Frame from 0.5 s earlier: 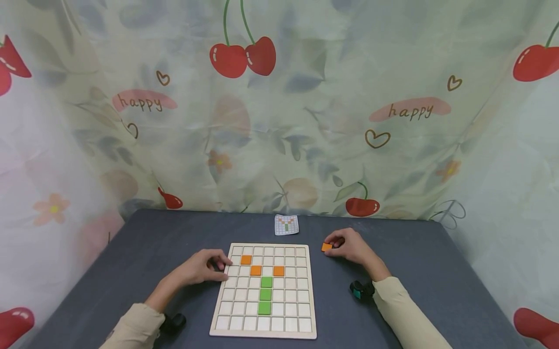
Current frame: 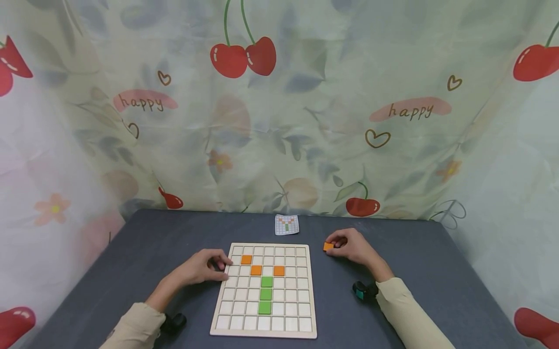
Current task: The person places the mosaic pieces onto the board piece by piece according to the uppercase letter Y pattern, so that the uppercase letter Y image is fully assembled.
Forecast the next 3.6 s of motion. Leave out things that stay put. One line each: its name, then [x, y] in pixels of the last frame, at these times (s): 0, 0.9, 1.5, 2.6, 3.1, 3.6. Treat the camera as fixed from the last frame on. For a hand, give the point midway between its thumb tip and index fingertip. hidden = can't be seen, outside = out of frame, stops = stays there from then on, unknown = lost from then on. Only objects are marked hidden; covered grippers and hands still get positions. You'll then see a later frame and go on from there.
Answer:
orange square mosaic tile: [328, 247] [320, 252] [304, 258] [291, 258] [291, 259] hidden
right hand: [326, 245] [317, 250] [302, 256] [289, 256] [289, 257] unknown

